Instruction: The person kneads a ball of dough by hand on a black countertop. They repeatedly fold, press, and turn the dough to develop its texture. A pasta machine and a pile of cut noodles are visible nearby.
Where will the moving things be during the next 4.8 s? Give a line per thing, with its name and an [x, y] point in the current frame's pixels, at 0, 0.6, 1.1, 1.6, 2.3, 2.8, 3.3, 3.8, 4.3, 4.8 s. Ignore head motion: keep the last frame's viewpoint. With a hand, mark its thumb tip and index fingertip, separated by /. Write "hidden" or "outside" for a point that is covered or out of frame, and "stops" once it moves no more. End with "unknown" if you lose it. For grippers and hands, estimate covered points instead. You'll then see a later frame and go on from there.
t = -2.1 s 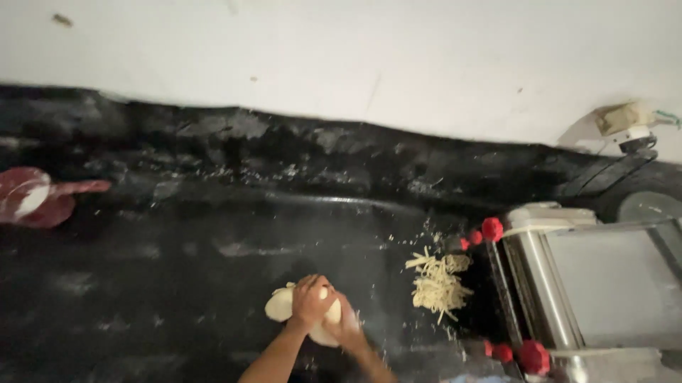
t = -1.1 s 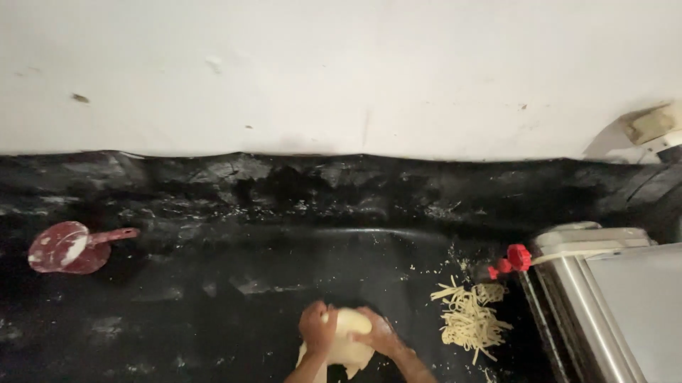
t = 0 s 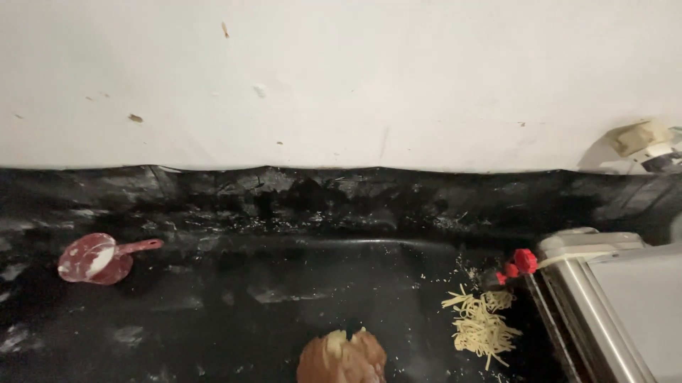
pale yellow dough ball: [338, 349] [341, 375] [348, 379] [359, 366] [357, 358] [359, 337] [345, 344] [338, 326] [343, 312] [336, 333]
left hand: [338, 344]/[328, 337] [326, 349]/[324, 345] [337, 339]/[328, 340] [349, 332]/[330, 325] [351, 330]/[339, 335] [344, 328]/[333, 322] [313, 329]/[319, 338] [316, 310]/[316, 319] [321, 299]/[321, 309] [332, 282]/[330, 299]
right hand: [290, 321]/[298, 293] [352, 323]/[354, 334] [350, 362]/[351, 330] [351, 343]/[375, 318] [365, 320]/[374, 314] [362, 323]/[372, 311] [344, 345]/[352, 327] [325, 326]/[342, 296] [341, 288]/[351, 276] [343, 329]/[336, 318]

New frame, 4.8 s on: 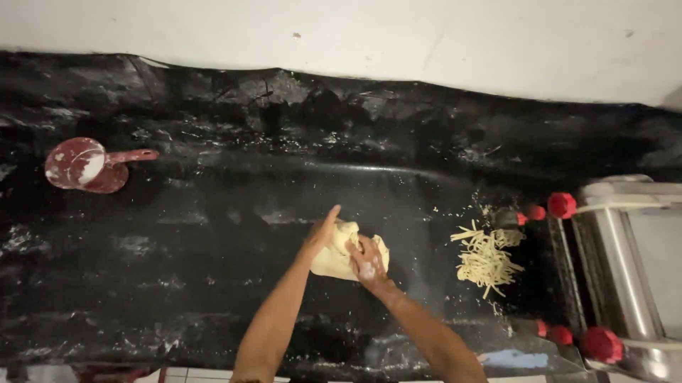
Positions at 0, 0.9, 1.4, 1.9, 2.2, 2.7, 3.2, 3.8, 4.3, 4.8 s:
pale yellow dough ball: [345, 253] [351, 257] [349, 247] [346, 255] [347, 290] [348, 293] [347, 293] [356, 261] stops
left hand: [346, 205]/[341, 220] [349, 255]/[346, 256] [341, 234]/[338, 236] [346, 219]/[341, 231] [340, 252]/[330, 259] [329, 274]/[330, 270] [328, 270]/[329, 268] [326, 253]/[338, 242] [336, 243]/[338, 247] [339, 244]/[335, 242]
right hand: [352, 250]/[346, 240] [360, 248]/[363, 241] [356, 226]/[359, 231] [364, 229]/[362, 234] [355, 284]/[357, 280] [359, 269]/[365, 271] [361, 255]/[367, 262] [324, 269]/[335, 263] [350, 245]/[344, 237] [356, 237]/[363, 238]

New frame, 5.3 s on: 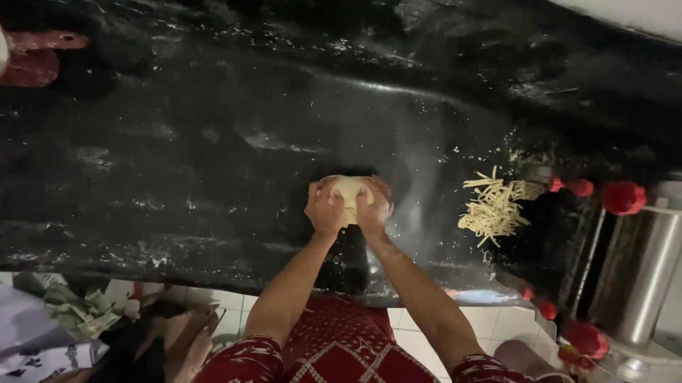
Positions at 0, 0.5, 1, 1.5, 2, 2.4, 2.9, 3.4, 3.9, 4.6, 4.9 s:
pale yellow dough ball: [348, 198] [347, 191] [348, 205] [348, 209] [344, 202] [348, 203] [351, 205] [355, 222] [369, 226] [352, 214] [351, 207]
left hand: [336, 190]/[336, 179] [336, 175]/[335, 165] [338, 195]/[338, 180] [322, 184]/[304, 193] [320, 186]/[313, 186] [327, 193]/[317, 186] [342, 203]/[325, 188] [366, 237]/[355, 213] [376, 213]/[358, 194] [340, 186]/[340, 174] [343, 175]/[341, 166]
right hand: [361, 191]/[362, 180] [362, 170]/[361, 165] [360, 205]/[361, 189] [358, 199]/[364, 189] [355, 178]/[361, 176] [368, 186]/[366, 176] [371, 180]/[382, 169] [380, 210]/[367, 202] [375, 200]/[375, 192] [354, 172]/[359, 178] [353, 157]/[359, 167]

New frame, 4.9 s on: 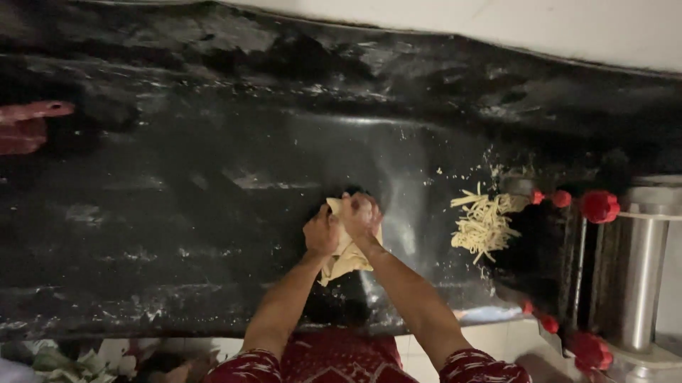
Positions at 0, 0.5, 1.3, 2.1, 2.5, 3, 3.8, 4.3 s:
pale yellow dough ball: [346, 244] [352, 243] [344, 235] [336, 226] [339, 219] [336, 223] [341, 233] [342, 225]
left hand: [335, 213]/[332, 203] [340, 216]/[332, 203] [350, 230]/[339, 213] [317, 205]/[318, 196] [319, 197]/[320, 195] [322, 204]/[320, 196] [326, 211]/[321, 206] [316, 199]/[317, 203]
right hand: [344, 194]/[350, 202] [369, 209]/[374, 208] [361, 224]/[366, 220] [340, 207]/[340, 200] [348, 187]/[349, 188] [349, 214]/[346, 212] [351, 217]/[358, 209] [360, 200]/[365, 203]

